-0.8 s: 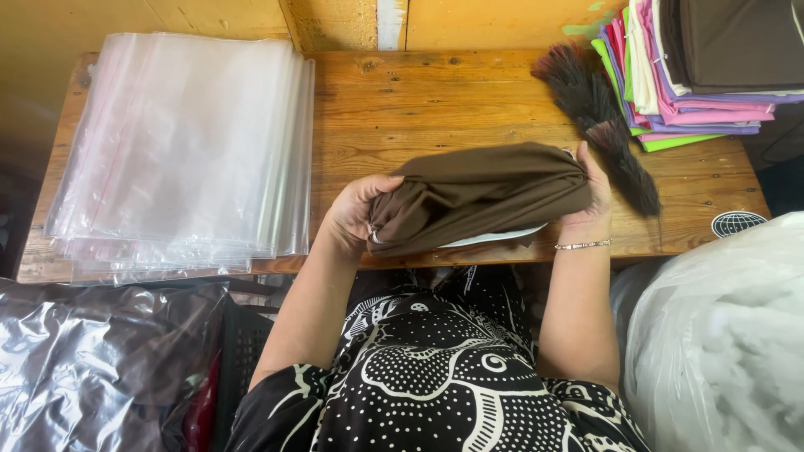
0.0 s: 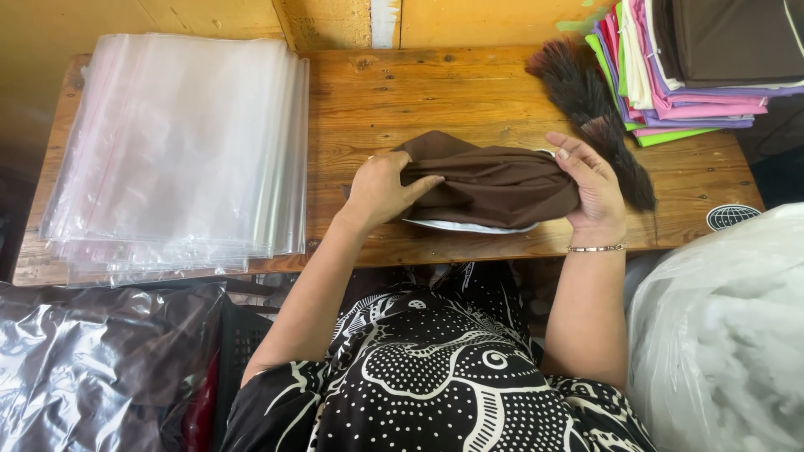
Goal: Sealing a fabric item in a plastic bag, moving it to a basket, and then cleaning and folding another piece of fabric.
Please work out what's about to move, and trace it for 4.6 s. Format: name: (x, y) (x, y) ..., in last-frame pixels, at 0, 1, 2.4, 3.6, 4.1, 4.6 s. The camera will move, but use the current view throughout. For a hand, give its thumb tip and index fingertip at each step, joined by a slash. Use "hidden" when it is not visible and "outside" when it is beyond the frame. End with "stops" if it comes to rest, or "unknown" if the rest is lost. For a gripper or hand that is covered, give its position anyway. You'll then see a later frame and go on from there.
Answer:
brown fabric item with white trim: (487, 186) (446, 166) (459, 130) (453, 147) (450, 145) (466, 155)
left hand: (434, 183)/(408, 180) (420, 199)/(418, 188) (428, 127)/(430, 115) (469, 127)/(472, 114) (487, 143)/(469, 111) (449, 147)/(451, 125)
right hand: (565, 154)/(559, 137) (487, 181)/(495, 171) (445, 160)/(466, 130) (430, 178)/(448, 171) (503, 127)/(527, 84) (546, 124)/(558, 114)

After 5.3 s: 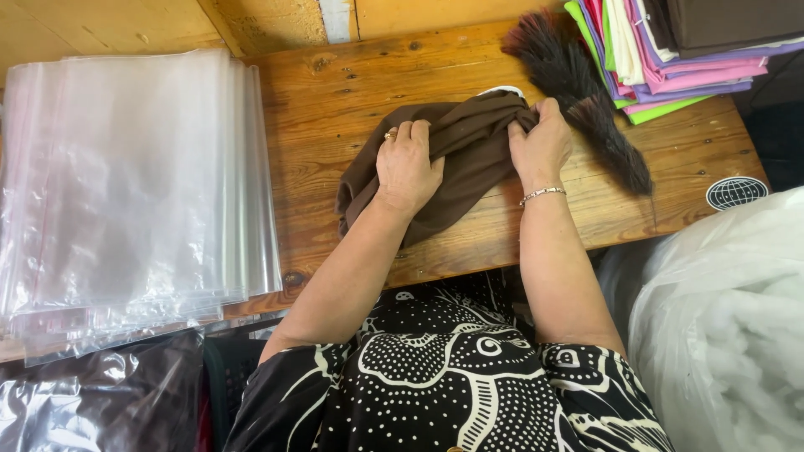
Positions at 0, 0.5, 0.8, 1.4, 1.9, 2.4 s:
brown fabric item with white trim: (445, 161) (443, 160) (448, 157) (433, 147) stops
left hand: (434, 155)/(426, 132) (435, 156)/(427, 135) (429, 141)/(428, 113) (400, 124)/(402, 103) (425, 129)/(425, 119) (434, 121)/(430, 123)
right hand: (514, 124)/(532, 115) (513, 127)/(531, 113) (533, 122)/(545, 109) (428, 172)/(445, 132) (366, 196)/(385, 154) (461, 147)/(463, 154)

